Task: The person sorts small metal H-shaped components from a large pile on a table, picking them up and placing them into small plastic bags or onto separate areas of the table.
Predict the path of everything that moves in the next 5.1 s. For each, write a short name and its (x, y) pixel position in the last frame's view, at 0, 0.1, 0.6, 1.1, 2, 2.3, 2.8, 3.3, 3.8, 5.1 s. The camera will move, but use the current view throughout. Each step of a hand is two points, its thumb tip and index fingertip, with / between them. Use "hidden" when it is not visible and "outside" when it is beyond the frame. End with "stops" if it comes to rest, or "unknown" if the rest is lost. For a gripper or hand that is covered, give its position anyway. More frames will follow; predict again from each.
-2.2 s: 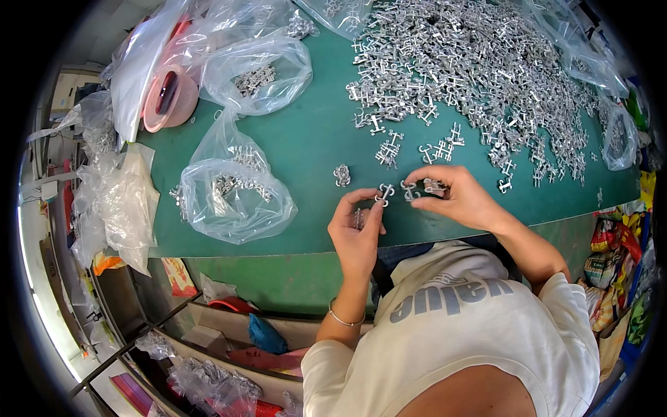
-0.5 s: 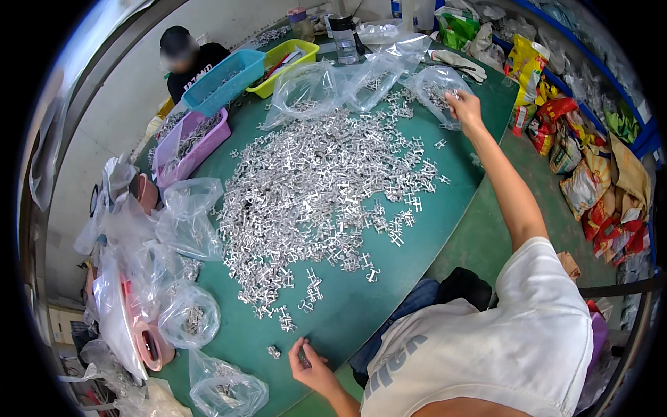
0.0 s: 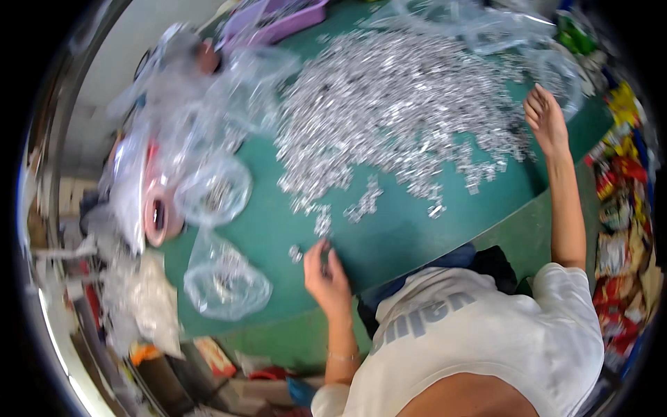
silver H-shaped component: hidden hidden hidden hidden (338, 250) (312, 257) stops
small bunch of silver components: (326, 265) (325, 264) (318, 261) (323, 265) (333, 273) (315, 280) (301, 291) (285, 302) hidden (344, 269)
silver H-shaped component: hidden hidden hidden (327, 254) (327, 254) (327, 254) (324, 252) (281, 276) hidden hidden
handful of silver components: hidden hidden hidden hidden (375, 226) (374, 229) (373, 233) (370, 244) (371, 246) (390, 226)
left hand: (331, 253)/(324, 241) (331, 241)/(317, 227) (326, 247)/(313, 236) (338, 266)/(330, 259) (343, 257)/(342, 253) (318, 263)/(317, 262) (331, 258)/(326, 254) (286, 281)/(283, 279) (327, 269)/(317, 258) (312, 259)/(332, 230)
right hand: (538, 85)/(537, 102) (482, 115)/(482, 136) (341, 216)/(339, 206) (346, 244)/(335, 225) (352, 237)/(354, 241) (353, 226)/(352, 216) (351, 242)/(349, 240) (354, 230)/(355, 243) (360, 234)/(338, 235) (368, 231)/(360, 228)

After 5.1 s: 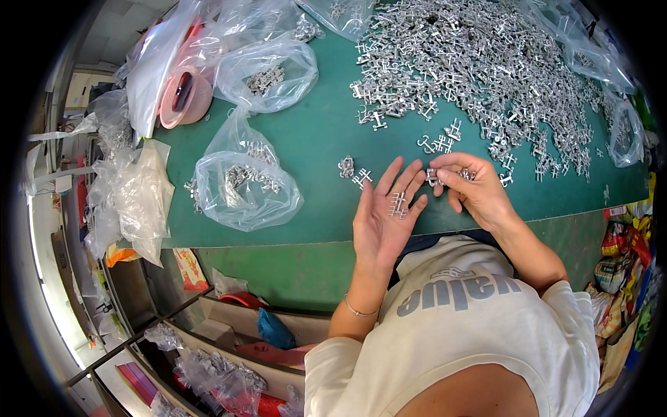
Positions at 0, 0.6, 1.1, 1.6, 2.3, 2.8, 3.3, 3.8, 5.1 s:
tangled clump of metal components: (346, 167) (346, 167) (346, 167) (346, 167) (346, 167) (346, 167) (346, 167) hidden (400, 191)
small bunch of silver components: (398, 204) (419, 205) hidden hidden hidden hidden hidden hidden hidden
handful of silver components: (465, 175) hidden hidden (550, 115) (493, 190) (475, 188) (354, 209) (254, 178) hidden
small bunch of silver hooks: hidden hidden hidden hidden (465, 182) (393, 206) (356, 234) (361, 235) (380, 205)
left hand: (365, 181)/(397, 158) (407, 183)/(420, 161) (421, 188)/(425, 163) (443, 189)/(443, 169) (462, 184)/(466, 170) (407, 204)/(406, 188) (365, 227)/(365, 215) (373, 228)/(371, 212) (401, 201)/(395, 182)
right hand: (442, 172)/(430, 166) (426, 214)/(422, 195) (566, 100)/(563, 103) (562, 102)/(548, 94) (501, 193)/(467, 158) (484, 185)/(459, 166) (363, 214)/(335, 198) (266, 189)/(251, 160) (414, 199)/(400, 172)

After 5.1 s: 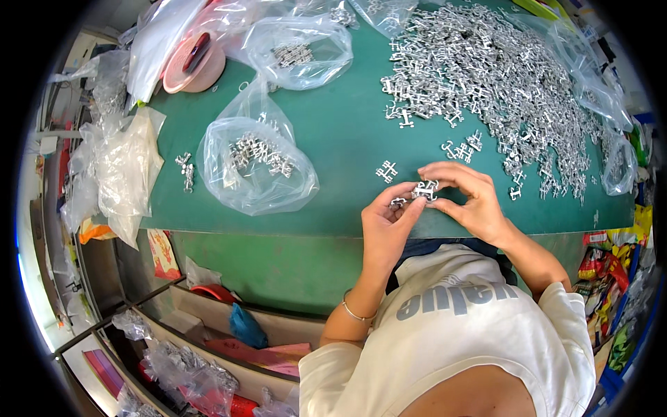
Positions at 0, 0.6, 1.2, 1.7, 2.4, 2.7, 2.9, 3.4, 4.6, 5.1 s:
tangled clump of metal components: (425, 191) (437, 191) (437, 195) (433, 186) (429, 183) (431, 189) (454, 173) (435, 185) (516, 162) (508, 160)
small bunch of silver hooks: (397, 203) (410, 207) (410, 214) (405, 205) (397, 193) (395, 192) (394, 191) (399, 204) (395, 179) (416, 187)
left hand: (420, 201)/(414, 182) (432, 204)/(424, 189) (430, 209)/(424, 200) (421, 203)/(414, 193) (412, 194)/(404, 171) (415, 194)/(414, 170) (410, 190)/(403, 167) (407, 214)/(398, 176) (414, 177)/(413, 156) (433, 187)/(433, 168)
right hand: (433, 201)/(426, 171) (446, 195)/(435, 184) (441, 203)/(433, 186) (445, 181)/(435, 175) (443, 180)/(433, 171) (445, 179)/(436, 168) (450, 171)/(438, 161) (429, 194)/(418, 180) (512, 138)/(496, 144) (492, 140)/(486, 148)

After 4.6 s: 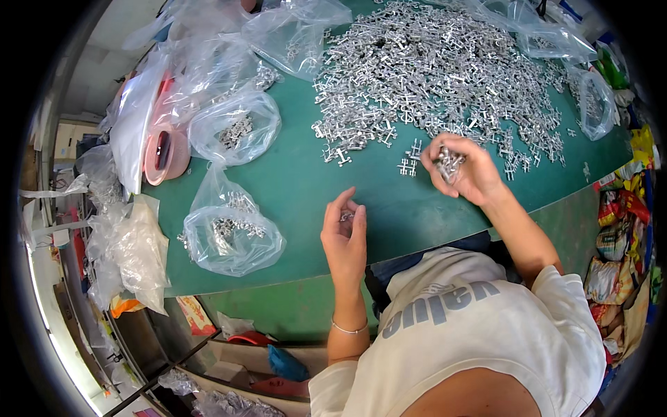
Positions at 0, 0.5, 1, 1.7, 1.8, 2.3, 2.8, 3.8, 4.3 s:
tangled clump of metal components: (449, 164) (450, 160) (454, 177) (483, 176) (487, 176) (506, 176) hidden hidden (514, 153)
small bunch of silver hooks: (346, 216) (369, 216) (383, 214) hidden hidden hidden (397, 186) (391, 220) (386, 219)
left hand: (363, 208)/(357, 190) (385, 210)/(381, 193) (400, 209)/(397, 191) (455, 180)/(454, 156) (450, 180)/(448, 160) (434, 178)/(434, 168) (410, 176)/(409, 169) (404, 207)/(401, 196) (397, 205)/(398, 200)
right hand: (444, 138)/(427, 151) (430, 145)/(428, 153) (439, 163)/(420, 156) (476, 195)/(480, 179) (473, 197)/(473, 186) (517, 163)/(494, 143) (455, 169)/(457, 162) (431, 204)/(428, 181) (521, 133)/(505, 133)

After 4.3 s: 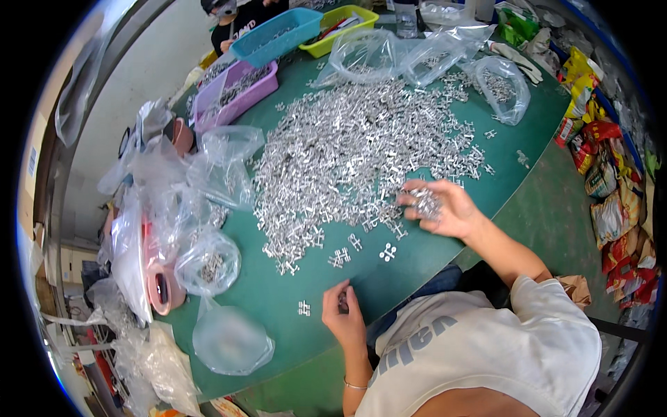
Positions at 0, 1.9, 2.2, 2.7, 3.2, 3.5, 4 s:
small bunch of silver hooks: (343, 302) (347, 302) hidden hidden hidden (291, 282) hidden
left hand: (348, 289)/(347, 284) (355, 295)/(352, 281) (354, 264)/(342, 251) (336, 269)/(319, 257) (322, 273)/(305, 261) (297, 271)/(292, 264) (291, 276)/(287, 263)
right hand: (425, 180)/(409, 190) (387, 238)/(378, 230) (371, 238)/(359, 213) (373, 227)/(366, 197) (393, 213)/(381, 205) (360, 257)/(348, 237) (366, 233)/(365, 224)

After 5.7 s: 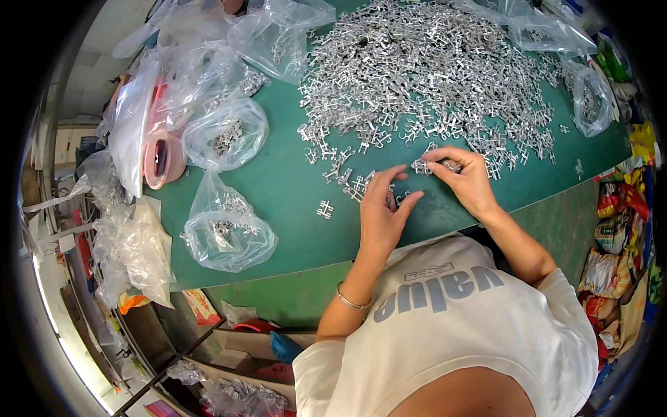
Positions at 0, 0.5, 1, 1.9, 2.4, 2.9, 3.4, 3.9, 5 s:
small bunch of silver hooks: (377, 189) (384, 195) (386, 204) (388, 206) (383, 202) (388, 208) (395, 214) hidden hidden
interlocked silver components: (421, 166) (412, 176) (419, 182) (424, 187) (394, 174) (413, 181) (426, 191) (423, 189) (421, 182)
left hand: (413, 193)/(403, 169) (405, 183)/(406, 169) (412, 194)/(411, 189) (409, 188)/(414, 192) (380, 181)/(390, 182) (397, 184)/(405, 191) (421, 200)/(423, 205) (411, 191)/(418, 198) (415, 192)/(413, 185)
right hand: (430, 166)/(426, 159) (419, 182)/(412, 173) (426, 179)/(429, 177) (438, 160)/(437, 181) (433, 181)/(426, 166) (430, 180)/(417, 170) (435, 184)/(429, 184) (440, 179)/(438, 171) (430, 178)/(425, 182)

